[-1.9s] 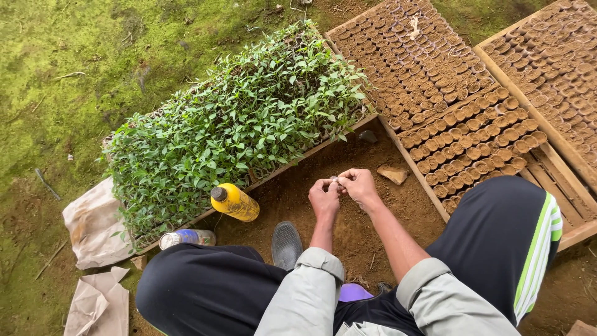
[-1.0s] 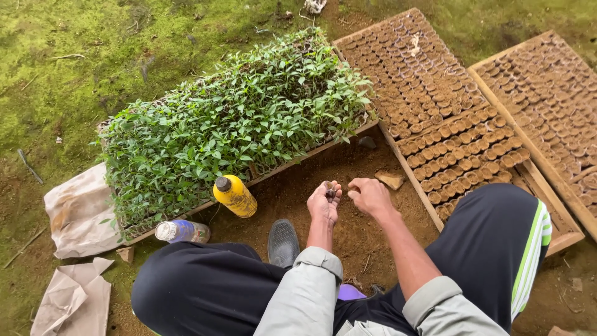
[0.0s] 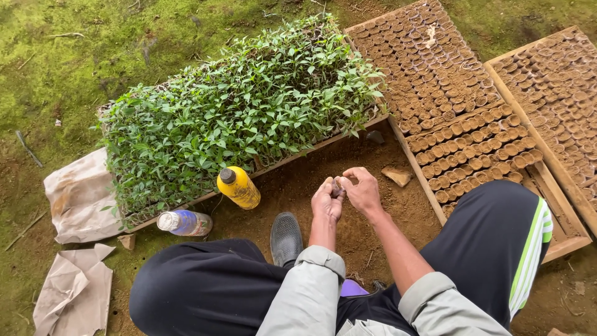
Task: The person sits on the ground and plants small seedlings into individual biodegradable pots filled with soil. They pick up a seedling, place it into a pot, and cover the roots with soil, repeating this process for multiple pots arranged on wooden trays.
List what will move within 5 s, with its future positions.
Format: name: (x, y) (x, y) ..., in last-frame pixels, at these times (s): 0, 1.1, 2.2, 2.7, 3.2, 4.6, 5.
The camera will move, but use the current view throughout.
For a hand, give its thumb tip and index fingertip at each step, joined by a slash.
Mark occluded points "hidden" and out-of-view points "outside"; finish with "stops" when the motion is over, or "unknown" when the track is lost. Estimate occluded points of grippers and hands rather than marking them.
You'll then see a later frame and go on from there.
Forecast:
left hand: (327, 184)/(328, 178) (323, 179)/(329, 176) (327, 176)/(329, 180) (328, 176)/(332, 177) (330, 174)/(335, 169) stops
right hand: (342, 180)/(342, 177) (363, 186)/(359, 185) (347, 172)/(343, 171) (345, 172)/(338, 169) (351, 177)/(353, 167) (352, 171)/(348, 167) (353, 172)/(347, 166)

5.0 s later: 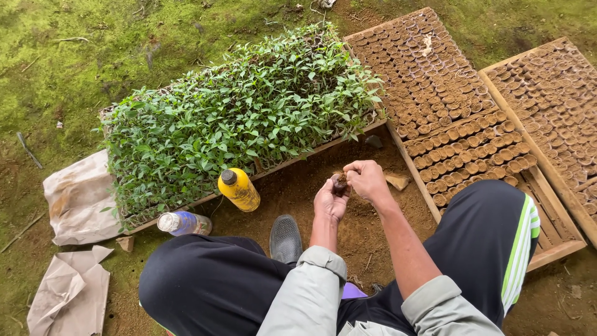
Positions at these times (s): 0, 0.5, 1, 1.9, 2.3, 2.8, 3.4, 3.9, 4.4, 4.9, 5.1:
small plastic seedling pot sleeve: (339, 184) (337, 185) (335, 183) (340, 186) (339, 182) (337, 184) (344, 184) (351, 182) (366, 182) (410, 191) (444, 195)
left hand: (328, 178)/(335, 175) (325, 180)/(333, 177) (323, 179)/(330, 176) (330, 177)/(333, 173) (326, 177)/(334, 172) (324, 180)/(332, 179) (329, 179)/(338, 175) (337, 176)/(345, 172) (353, 175)/(362, 171) (393, 181)/(408, 182) (423, 183)/(439, 189)
right hand: (351, 176)/(344, 170) (341, 175)/(346, 171) (354, 201)/(354, 194) (345, 177)/(339, 172) (341, 173)/(344, 169) (355, 190)/(361, 184) (357, 176)/(357, 172) (361, 171)/(362, 169) (361, 180)/(372, 178) (397, 187)/(400, 183) (430, 192)/(434, 188)

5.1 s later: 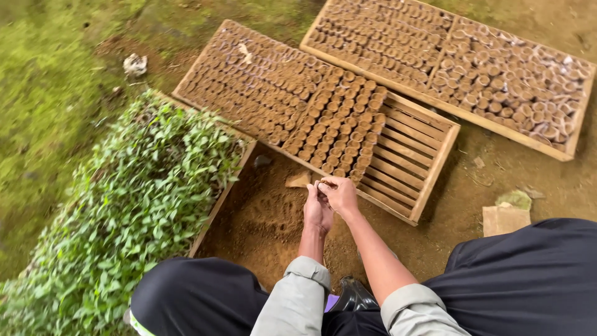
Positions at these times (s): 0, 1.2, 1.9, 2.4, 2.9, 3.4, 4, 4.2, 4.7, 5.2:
small plastic seedling pot sleeve: (323, 189) (389, 108) (383, 109) (387, 113) stops
small plastic seedling pot sleeve: (262, 161) (262, 161) (262, 161) (262, 161) (262, 161) (262, 161) (275, 159) (275, 159) (268, 198) (262, 220)
left hand: (307, 185)/(323, 180) (353, 201)/(322, 185) (352, 200)/(321, 185) (354, 193)/(323, 179) (312, 208)/(313, 207) (283, 216)/(286, 222) (260, 224)/(259, 224) (262, 222)/(261, 220) (263, 212)/(257, 206) (253, 223)/(255, 223)
right hand: (319, 186)/(321, 180) (387, 106)/(385, 106) (381, 107)/(384, 103) (379, 111)/(384, 105) (302, 181)/(303, 180) (288, 175)/(288, 170) (275, 158)/(275, 157) (273, 158)/(275, 157) (263, 198)/(269, 198) (267, 213)/(268, 222)

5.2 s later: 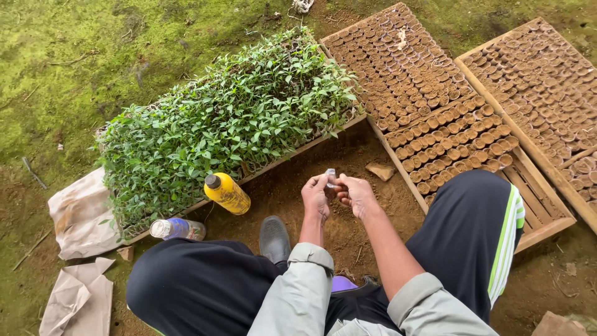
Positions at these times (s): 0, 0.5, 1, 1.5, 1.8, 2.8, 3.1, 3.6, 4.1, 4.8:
small plastic seedling pot sleeve: (331, 177) (328, 180) (325, 181) (327, 178) (327, 177) (325, 182) (324, 179) (322, 181) (316, 179) (309, 178)
left hand: (323, 175)/(324, 176) (322, 175)/(321, 175) (320, 181)/(317, 179) (319, 180)/(320, 175) (325, 179)/(325, 179) (321, 182)/(322, 182) (320, 181)/(324, 183) (321, 182)/(323, 183) (312, 183)/(317, 184) (307, 182)/(309, 183)
right hand: (342, 173)/(337, 181) (328, 183)/(329, 182) (326, 180)/(327, 182) (325, 178)/(325, 180) (327, 179)/(326, 181) (329, 182)/(329, 184) (324, 177)/(329, 182) (326, 182)/(325, 183) (333, 176)/(334, 176) (319, 174)/(320, 173)

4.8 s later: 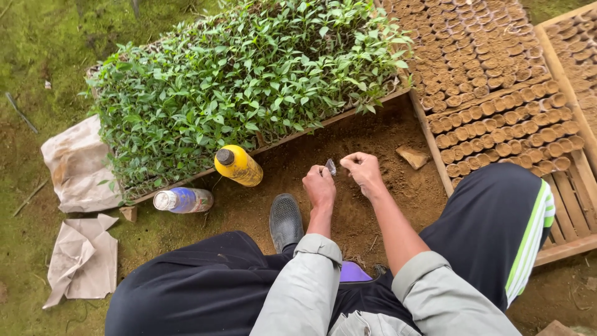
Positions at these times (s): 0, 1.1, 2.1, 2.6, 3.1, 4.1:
left hand: (327, 171)/(329, 172) (333, 179)/(335, 180) (332, 174)/(336, 176) (324, 173)/(330, 177) (331, 167)/(331, 164) (320, 165)/(322, 161)
right hand: (341, 164)/(342, 162) (343, 170)/(341, 169) (345, 172)/(346, 171) (341, 173)/(342, 167) (339, 174)/(339, 168) (332, 178)/(330, 178)

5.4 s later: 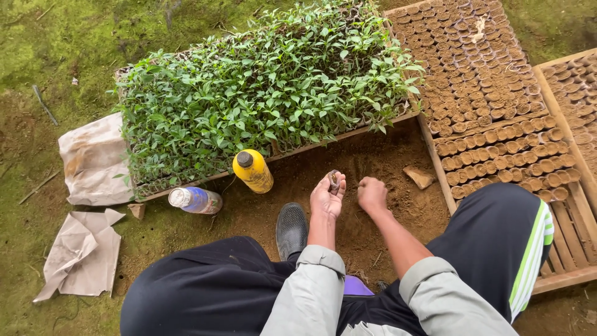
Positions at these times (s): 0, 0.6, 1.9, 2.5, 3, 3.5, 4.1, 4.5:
right hand: (361, 189)/(356, 188) (346, 177)/(343, 172) (358, 174)/(363, 164) (351, 201)/(358, 184) (364, 181)/(366, 177) (344, 167)/(344, 164) (346, 163)/(346, 161) (349, 162)/(348, 158)

